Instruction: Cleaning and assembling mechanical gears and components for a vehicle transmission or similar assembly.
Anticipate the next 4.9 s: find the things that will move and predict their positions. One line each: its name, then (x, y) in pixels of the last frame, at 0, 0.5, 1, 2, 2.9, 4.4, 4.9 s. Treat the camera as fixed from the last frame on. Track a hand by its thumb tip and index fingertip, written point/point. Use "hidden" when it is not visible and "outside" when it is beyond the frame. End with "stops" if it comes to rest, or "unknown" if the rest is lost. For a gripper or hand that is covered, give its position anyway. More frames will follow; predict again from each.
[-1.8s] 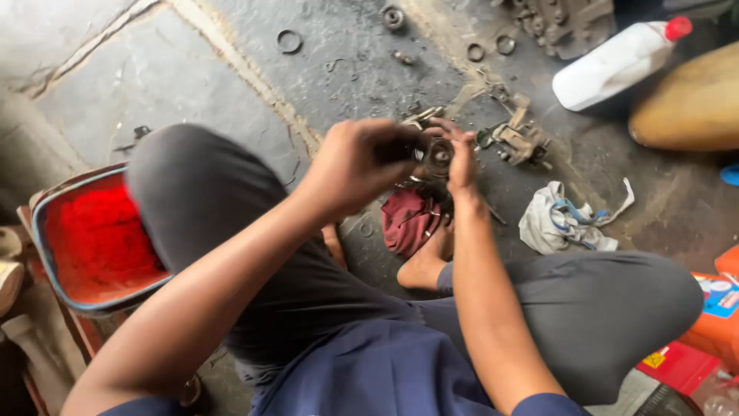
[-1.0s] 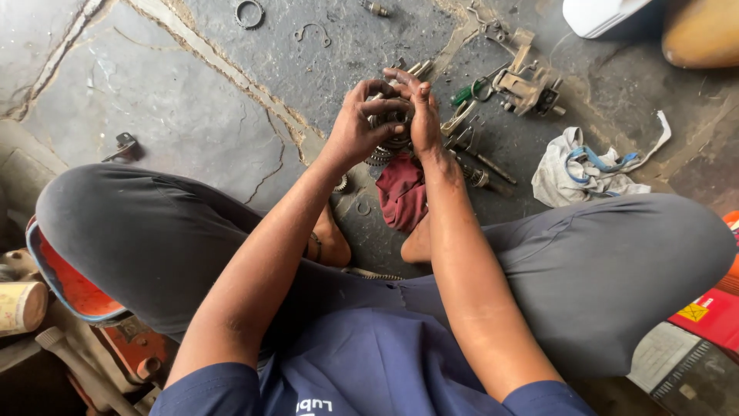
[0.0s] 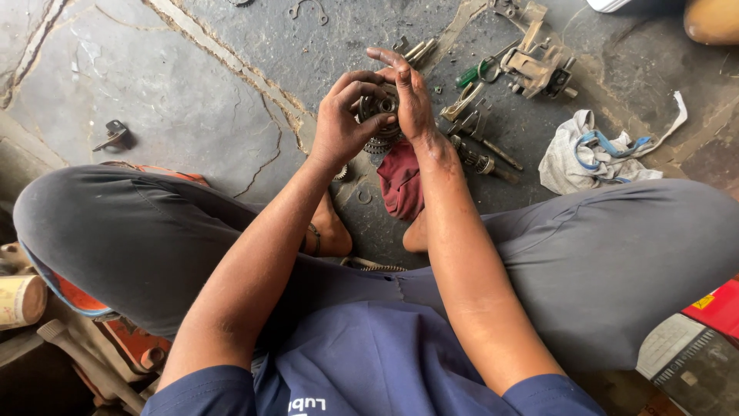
small metal sleeve bushing: (386, 105) (386, 105) (386, 105) (386, 105) (371, 107) (372, 105) (365, 101)
stacked gear shaft assembly: (378, 118) (378, 118) (376, 119) (359, 109) (369, 111) stops
left hand: (392, 120)/(382, 96) (384, 119)/(386, 92) (389, 122)/(385, 93) (385, 132)/(358, 72) (389, 135)/(366, 78) (389, 133)/(368, 76) (386, 128)/(360, 71)
right hand: (409, 68)/(371, 49) (407, 67)/(369, 48) (402, 69)/(366, 49) (366, 81)/(350, 57) (377, 116)/(367, 101) (377, 116)/(358, 96) (369, 124)/(348, 90)

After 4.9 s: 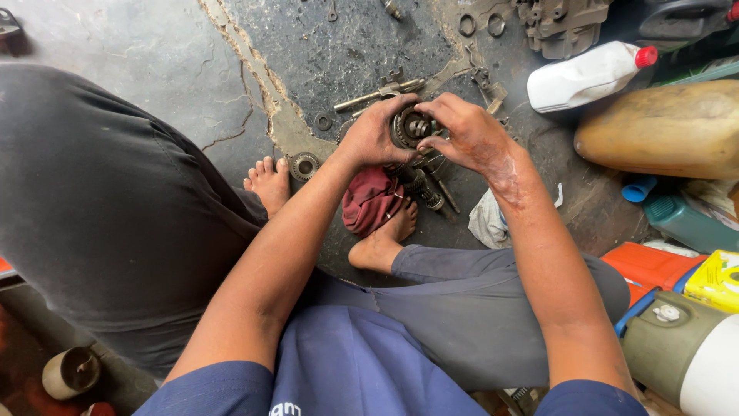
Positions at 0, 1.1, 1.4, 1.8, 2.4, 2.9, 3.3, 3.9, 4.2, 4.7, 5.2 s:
right hand: (420, 148)/(417, 112) (423, 135)/(414, 113) (419, 137)/(421, 115) (420, 137)/(410, 116) (422, 136)/(410, 117) (408, 141)/(422, 117) (421, 133)/(410, 113) (418, 132)/(412, 112) (413, 132)/(413, 111) (420, 133)/(410, 111) (421, 131)/(404, 115)

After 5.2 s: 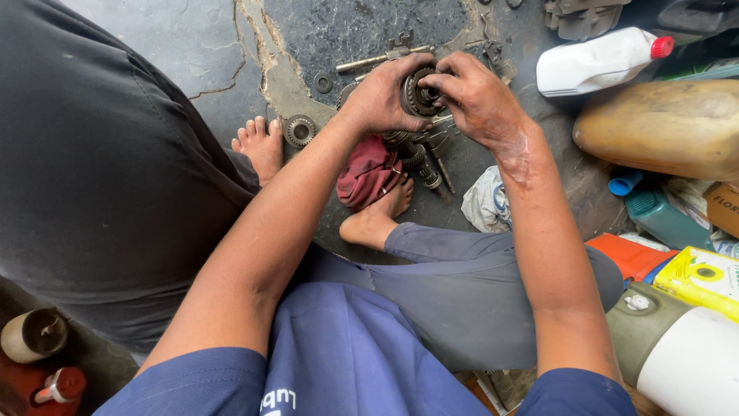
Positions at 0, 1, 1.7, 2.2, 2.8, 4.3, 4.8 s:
dark red cloth rag: (368, 173) (368, 173) (368, 173) (368, 173) (368, 173) (477, 146) (584, 121)
small metal sleeve bushing: (428, 92) (439, 93) (434, 95) (432, 95) (470, 94) (421, 85) (471, 26)
stacked gear shaft assembly: (419, 92) (429, 92) (428, 95) (430, 96) (431, 94) (422, 89) (402, 101)
left hand: (426, 125)/(432, 60) (424, 124)/(431, 60) (423, 126)/(431, 63) (423, 129)/(433, 67) (423, 127)/(431, 64) (431, 91)/(431, 42) (493, 25)/outside
right hand: (439, 102)/(423, 82) (441, 110)/(437, 83) (432, 110)/(433, 83) (426, 111)/(434, 85) (479, 94)/(467, 81) (498, 164)/(489, 157) (647, 125)/(635, 120)

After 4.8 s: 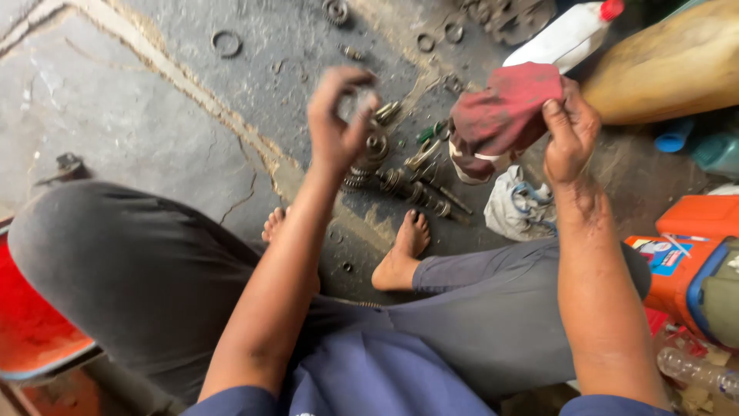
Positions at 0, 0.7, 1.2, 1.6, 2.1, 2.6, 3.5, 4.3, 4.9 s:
dark red cloth rag: (506, 116) (450, 178) (478, 185) (498, 183) (475, 211) (417, 176) (459, 160) (474, 177) (397, 151)
left hand: (375, 94)/(369, 76) (500, 184)/(503, 146) (532, 156)/(533, 153) (529, 193)/(548, 198) (529, 156)/(501, 181) (388, 125)/(427, 117) (425, 119)/(474, 101) (479, 169)/(475, 141) (469, 140)/(472, 135)
right hand: (555, 96)/(545, 96) (604, 183)/(532, 152) (486, 258)/(511, 168) (495, 221)/(513, 205) (492, 221)/(515, 175) (627, 235)/(574, 170) (617, 173)/(578, 113) (551, 226)/(500, 124) (562, 246)/(495, 148)

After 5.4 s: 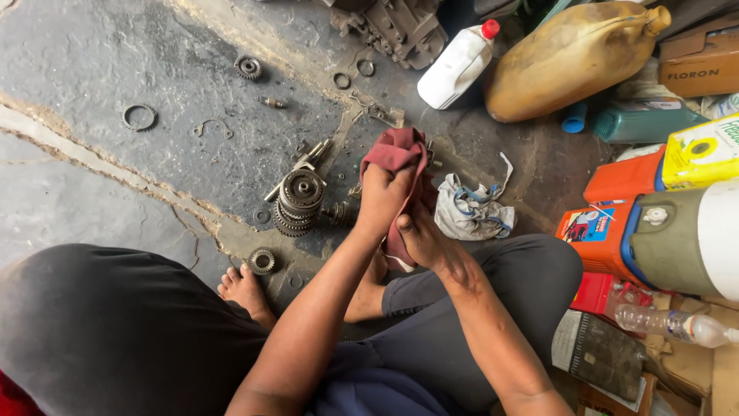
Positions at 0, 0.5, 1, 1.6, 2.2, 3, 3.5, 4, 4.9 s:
dark red cloth rag: (400, 179) (380, 172) (377, 165) (424, 205) (370, 148) (371, 164) (387, 193) (396, 203) (398, 170)
left hand: (413, 162)/(414, 154) (380, 135)/(396, 141) (382, 133)/(403, 148) (423, 174)/(418, 157) (425, 166)/(420, 150) (420, 181)/(421, 170) (372, 156)/(404, 164) (344, 135)/(405, 147) (384, 166)/(403, 157)
right hand: (407, 223)/(397, 173) (438, 225)/(385, 178) (510, 174)/(453, 139) (476, 250)/(411, 166) (491, 192)/(446, 134) (442, 193)/(454, 132) (381, 181)/(389, 147) (402, 217)/(399, 167) (390, 180)/(427, 139)

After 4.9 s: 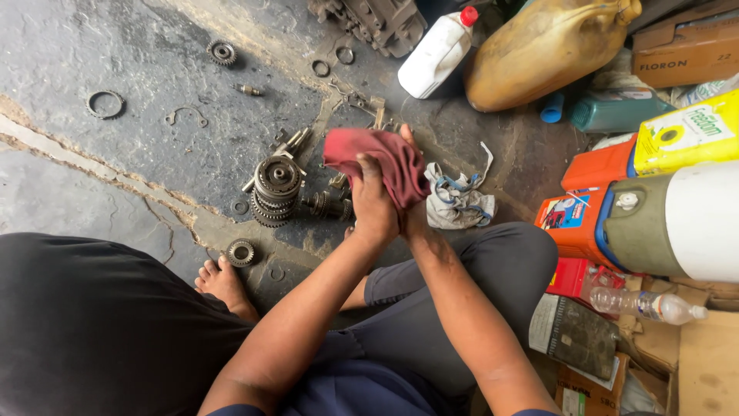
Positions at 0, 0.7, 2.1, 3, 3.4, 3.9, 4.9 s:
dark red cloth rag: (381, 164) (379, 158) (404, 157) (435, 154) (368, 168) (405, 157) (402, 169)
left hand: (366, 159)/(386, 151) (309, 128)/(387, 116) (434, 209)/(411, 150) (373, 195)/(432, 174) (418, 206)/(394, 129) (443, 251)/(450, 173) (393, 180)/(386, 137)
right hand: (373, 174)/(409, 132) (388, 202)/(418, 130) (397, 166)/(411, 162) (432, 150)/(423, 144) (403, 150)/(387, 137) (419, 140)/(419, 128) (401, 174)/(394, 162)

